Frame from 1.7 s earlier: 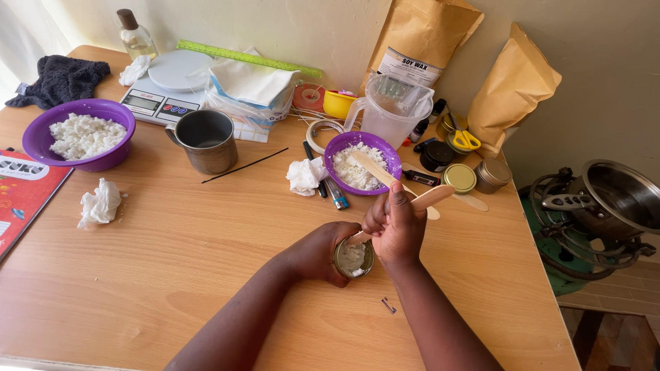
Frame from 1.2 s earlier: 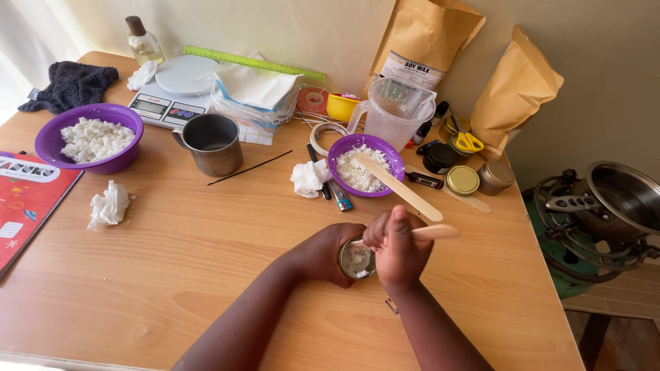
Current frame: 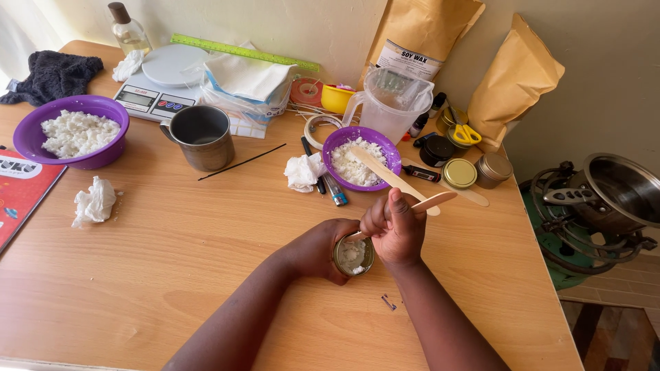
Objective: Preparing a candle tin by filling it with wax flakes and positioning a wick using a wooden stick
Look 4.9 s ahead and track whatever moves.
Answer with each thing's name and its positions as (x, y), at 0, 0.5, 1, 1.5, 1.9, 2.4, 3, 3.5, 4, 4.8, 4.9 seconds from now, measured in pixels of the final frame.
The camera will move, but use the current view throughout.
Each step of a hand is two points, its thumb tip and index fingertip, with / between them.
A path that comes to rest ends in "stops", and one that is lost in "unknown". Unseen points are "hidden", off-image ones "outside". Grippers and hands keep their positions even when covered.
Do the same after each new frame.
flat wooden craft stick: (401, 214) (390, 235) (400, 228) (397, 224) (396, 218) (390, 220) (402, 223) (380, 228) (401, 228) stops
right hand: (394, 188)/(394, 226) (350, 230)/(372, 251) (388, 197)/(375, 233) (387, 190)/(385, 226) (383, 196)/(391, 232) (372, 193)/(374, 226) (398, 194)/(399, 230) (356, 207)/(366, 245) (396, 198)/(398, 233) (389, 196)/(389, 230) (399, 195)/(399, 231)

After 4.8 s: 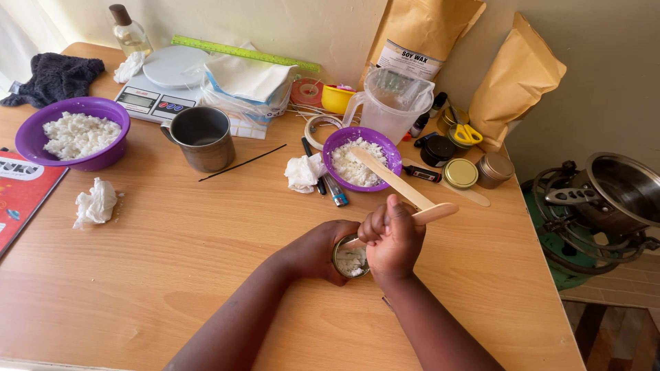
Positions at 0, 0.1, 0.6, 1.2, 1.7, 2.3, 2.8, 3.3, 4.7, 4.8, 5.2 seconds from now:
flat wooden craft stick: (402, 225) (404, 226) (389, 237) (404, 223) (366, 240) (402, 226) (360, 230) (398, 234) (404, 250) (400, 253) (389, 239)
left hand: (344, 282)/(358, 247) (345, 281)/(362, 246) (344, 281)/(359, 250) (342, 281)/(361, 245) (347, 281)/(362, 252) (346, 281)/(360, 246) (353, 282)/(358, 258) (345, 281)/(363, 246) (344, 287)/(359, 236) (340, 282)/(351, 230) (345, 285)/(347, 222)
right hand: (388, 196)/(388, 230) (398, 196)/(398, 231) (367, 213)/(370, 250) (401, 196)/(401, 228) (338, 227)/(362, 260) (395, 197)/(400, 233) (332, 226)/(353, 255) (389, 203)/(389, 238) (375, 231)/(390, 264) (373, 233)/(386, 263) (364, 218)/(371, 252)

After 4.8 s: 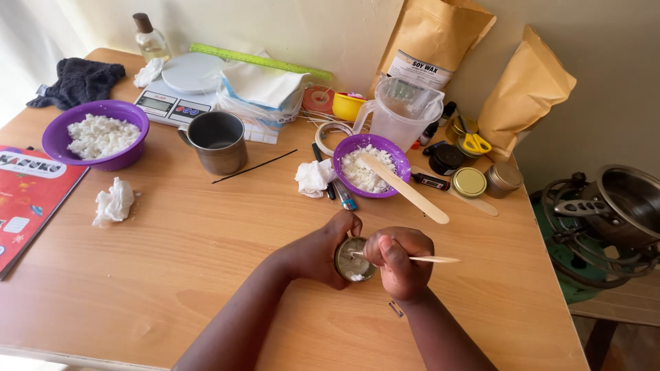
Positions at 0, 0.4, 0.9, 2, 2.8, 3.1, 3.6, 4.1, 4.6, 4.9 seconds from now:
small round metal candle tin: (355, 260) (350, 253) (353, 248) (389, 133) (389, 132) (394, 130) (394, 133) (393, 134) (407, 128) (408, 129)
flat wooden craft stick: (406, 258) (396, 244) (404, 257) (407, 174) (425, 161) (414, 166) (417, 170) (417, 166) (444, 153) (424, 158)
left hand: (347, 285)/(358, 234) (351, 288)/(354, 226) (345, 268)/(367, 231) (356, 155)/(380, 117) (359, 156)/(368, 118) (363, 153)/(372, 117) (364, 155)/(375, 122) (361, 152)/(378, 124) (370, 147)/(387, 136) (374, 146)/(387, 137)
right hand: (380, 237)/(393, 267) (372, 222)/(377, 256) (389, 233)/(386, 262) (383, 174)/(378, 170) (405, 149)/(398, 148) (391, 157)/(387, 159) (388, 162)/(385, 166) (395, 156)/(391, 159) (422, 136)/(405, 143) (395, 148)/(385, 152)

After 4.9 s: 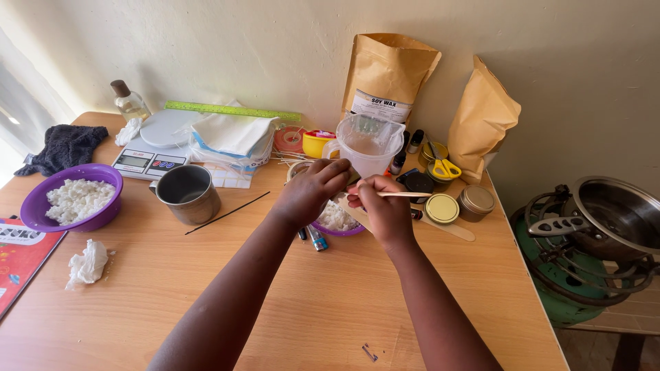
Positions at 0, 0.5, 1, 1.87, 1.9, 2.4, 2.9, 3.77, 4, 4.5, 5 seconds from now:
small round metal candle tin: (349, 176) (340, 175) (331, 173) (315, 280) stops
flat wooden craft stick: (387, 194) (398, 187) (386, 188) (342, 223) (340, 226) (290, 218) (271, 226) (281, 227) stops
flat wooden craft stick: (368, 221) (368, 221) (368, 221) (368, 221) (368, 221) (368, 221) (374, 223) (361, 217) (355, 223) (338, 237) (340, 235)
left hand: (339, 185)/(349, 176) (328, 184)/(337, 176) (321, 183)/(330, 168) (340, 284)/(300, 218) (343, 282)/(308, 213) (312, 217)/(313, 221) (277, 222)/(283, 237) (280, 217)/(292, 230) (275, 216)/(284, 220) stops
right hand: (357, 186)/(349, 190) (377, 174)/(367, 177) (365, 179)/(357, 186) (338, 223)/(344, 203) (336, 225)/(339, 203) (386, 242)/(408, 219) (415, 229)/(418, 220) (375, 224)/(371, 217) (366, 236)/(361, 221) (343, 250)/(336, 236) (344, 246)/(338, 233)

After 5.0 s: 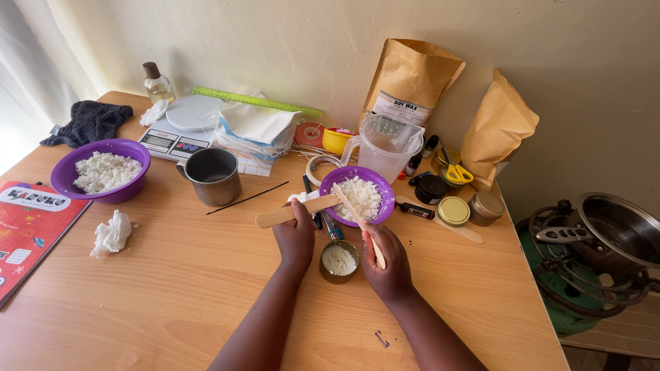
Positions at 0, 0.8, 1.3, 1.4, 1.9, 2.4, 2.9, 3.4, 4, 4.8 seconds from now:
flat wooden craft stick: (298, 209) (298, 207) (300, 207) (300, 207) (299, 205) (301, 206) (301, 205) (305, 202) (318, 205) (311, 199)
flat wooden craft stick: (360, 224) (357, 229) (362, 225) (362, 225) (373, 230) (376, 233) (362, 226) (378, 213) (376, 215) (379, 225)
left hand: (296, 201)/(307, 208) (298, 199)/(313, 211) (297, 197)/(314, 213) (297, 197)/(314, 213) (296, 196)/(313, 210) (298, 195)/(314, 208) (300, 195)/(314, 208) (301, 192)/(314, 206) (321, 196)/(327, 196) (309, 192)/(316, 189)
right hand: (365, 233)/(360, 220) (360, 240)/(355, 227) (367, 235)/(361, 222) (367, 235)/(361, 222) (372, 236)/(368, 220) (372, 234)/(369, 219) (365, 236)/(360, 224) (383, 231)/(382, 214) (385, 228)/(381, 212) (398, 236)/(389, 225)

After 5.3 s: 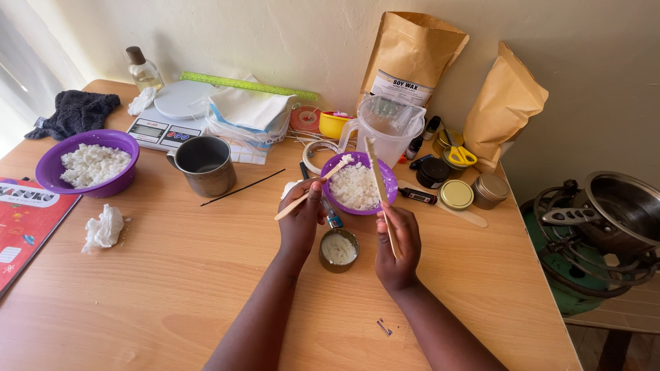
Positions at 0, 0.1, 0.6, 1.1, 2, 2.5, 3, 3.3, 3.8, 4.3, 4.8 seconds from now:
flat wooden craft stick: (312, 189) (313, 190) (299, 189) (301, 191) (299, 190) (301, 191) (297, 193) (298, 188) (297, 187) (293, 187) (310, 193)
flat wooden craft stick: (382, 198) (377, 203) (356, 211) (366, 204) (367, 203) (365, 204) (359, 207) (376, 203) (360, 208) (376, 202) (375, 211)
left hand: (316, 182)/(323, 180) (316, 186)/(323, 183) (280, 186)/(304, 177) (283, 186)/(306, 178) (281, 184)/(303, 176) (285, 184)/(305, 177) (283, 184)/(303, 177) (282, 181)/(302, 176) (296, 176)/(300, 186) (287, 177)/(297, 186) (312, 189)/(316, 183)
right hand: (385, 224)/(384, 202) (376, 229)/(377, 208) (361, 229)/(357, 216) (371, 219)/(369, 202) (370, 221)/(367, 202) (370, 220)/(367, 201) (364, 224)/(358, 206) (379, 216)/(377, 198) (364, 228)/(360, 208) (378, 217)/(376, 198) (369, 218)/(371, 211)

